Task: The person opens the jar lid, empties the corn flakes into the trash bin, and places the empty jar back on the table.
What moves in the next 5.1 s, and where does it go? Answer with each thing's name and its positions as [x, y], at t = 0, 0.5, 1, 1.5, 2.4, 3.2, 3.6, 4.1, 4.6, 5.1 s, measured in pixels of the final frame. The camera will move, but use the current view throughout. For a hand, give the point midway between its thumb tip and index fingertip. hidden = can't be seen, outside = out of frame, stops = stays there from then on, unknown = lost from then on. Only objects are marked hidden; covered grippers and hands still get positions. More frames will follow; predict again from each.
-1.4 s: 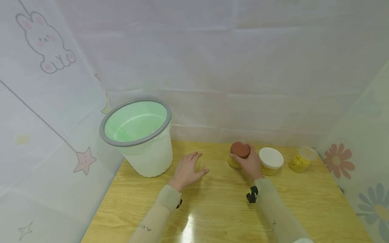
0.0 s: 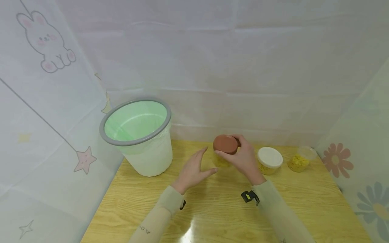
clear jar of corn flakes: [223, 157] [214, 161] [211, 161] [211, 162] [212, 170] stops
reddish-brown jar lid: [225, 144] [217, 146] [212, 149] [212, 150] [216, 157] [212, 156] [211, 155] [215, 157] [215, 156] [212, 154]
left hand: [216, 158] [223, 157] [218, 156] [220, 159] [225, 166] [222, 165] [221, 163] [224, 167] [223, 166] [222, 163]
right hand: [227, 145] [218, 147] [212, 151] [210, 152] [211, 160] [225, 159] [222, 158] [213, 159] [218, 157] [225, 155]

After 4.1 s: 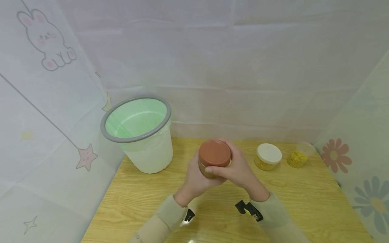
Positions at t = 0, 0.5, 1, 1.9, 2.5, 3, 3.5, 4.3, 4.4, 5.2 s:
right hand: [213, 155] [217, 153] [224, 151] [216, 153] [226, 150] [224, 152] [215, 155] [224, 152] [220, 153] [224, 152]

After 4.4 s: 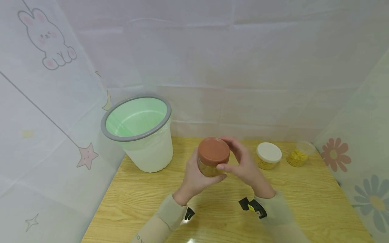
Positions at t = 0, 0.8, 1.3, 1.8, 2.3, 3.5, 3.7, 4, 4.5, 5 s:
clear jar of corn flakes: [211, 163] [213, 164] [213, 164] [214, 165] [214, 165] [209, 162] [208, 161] [205, 160] [200, 160] [196, 160]
reddish-brown jar lid: [214, 151] [216, 151] [216, 152] [221, 149] [226, 147] [233, 145] [235, 145] [236, 145] [235, 145] [232, 147]
left hand: [223, 161] [224, 162] [224, 162] [226, 164] [226, 165] [219, 164] [218, 163] [216, 163] [210, 162] [206, 162]
right hand: [220, 152] [224, 151] [220, 154] [220, 148] [224, 145] [236, 144] [237, 144] [237, 143] [236, 144] [232, 144]

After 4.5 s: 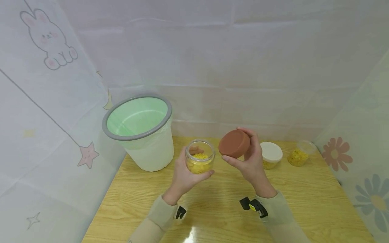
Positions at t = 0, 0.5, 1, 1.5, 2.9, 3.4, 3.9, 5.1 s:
clear jar of corn flakes: [200, 159] [196, 159] [191, 158] [184, 156] [143, 152] [125, 147] [110, 142] [102, 128]
reddish-brown jar lid: [235, 144] [232, 146] [229, 147] [223, 149] [220, 151] stops
left hand: [210, 161] [205, 161] [201, 160] [195, 159] [152, 152] [133, 147] [118, 142] [108, 130]
right hand: [235, 142] [232, 143] [229, 147] [224, 149] [220, 150] stops

